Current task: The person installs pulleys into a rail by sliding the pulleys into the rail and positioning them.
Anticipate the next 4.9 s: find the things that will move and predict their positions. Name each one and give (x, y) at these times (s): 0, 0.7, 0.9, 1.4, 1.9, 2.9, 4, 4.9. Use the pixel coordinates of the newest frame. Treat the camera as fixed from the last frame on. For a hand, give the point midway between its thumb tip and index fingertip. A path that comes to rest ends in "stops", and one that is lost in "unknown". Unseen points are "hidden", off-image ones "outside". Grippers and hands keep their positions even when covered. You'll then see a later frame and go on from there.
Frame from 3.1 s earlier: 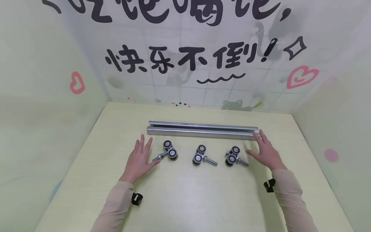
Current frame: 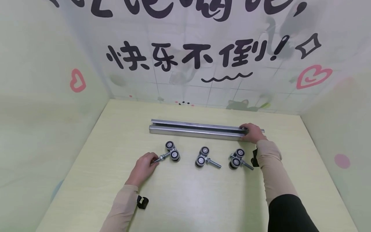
left hand: (154, 161) (153, 159) (153, 157) (152, 154) (161, 147) (171, 143) (170, 146) (169, 148)

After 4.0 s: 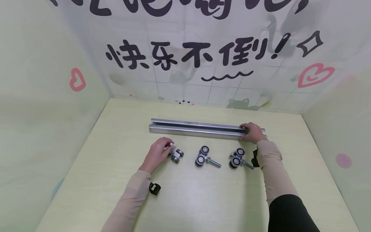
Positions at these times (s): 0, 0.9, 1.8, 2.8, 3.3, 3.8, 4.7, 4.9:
metal roller pulley with threaded bolt: (175, 153) (175, 153) (175, 152) (149, 142) (140, 136) (140, 131) (144, 124) (145, 125)
left hand: (169, 145) (169, 147) (167, 146) (141, 133) (131, 128) (130, 123) (137, 116) (139, 116)

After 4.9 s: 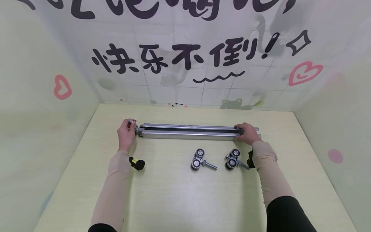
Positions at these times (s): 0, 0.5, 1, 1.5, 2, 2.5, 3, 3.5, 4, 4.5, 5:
metal roller pulley with threaded bolt: (137, 130) (141, 128) (145, 127) (150, 127) (153, 127) stops
left hand: (130, 121) (136, 121) (140, 121) (145, 121) (149, 121) unknown

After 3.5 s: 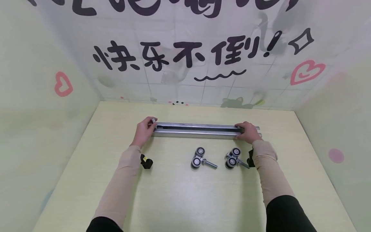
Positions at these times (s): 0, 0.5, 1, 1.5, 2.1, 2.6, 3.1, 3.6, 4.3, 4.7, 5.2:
left hand: (152, 121) (150, 123) (151, 125) (151, 129) stops

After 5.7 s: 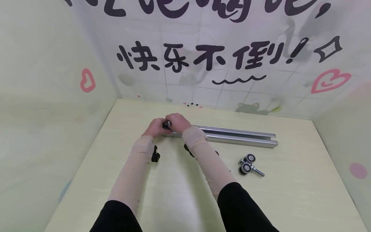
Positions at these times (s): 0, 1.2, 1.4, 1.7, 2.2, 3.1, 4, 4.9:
metal roller pulley with threaded bolt: (169, 124) (171, 125) (174, 126) (177, 126) (178, 126) (184, 127) (193, 128) (200, 129)
right hand: (163, 124) (166, 123) (168, 124) (171, 125) (172, 125) (178, 126) (187, 128) (194, 127)

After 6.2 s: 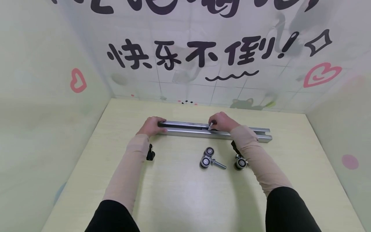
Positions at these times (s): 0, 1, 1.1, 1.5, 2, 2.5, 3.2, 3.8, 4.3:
metal roller pulley with threaded bolt: (210, 128) (227, 129) (229, 129) (234, 129) (242, 130) (248, 131) (260, 133) (264, 133) (264, 130)
right hand: (204, 127) (222, 128) (224, 128) (229, 128) (238, 129) (245, 130) (256, 131) (261, 131) (259, 127)

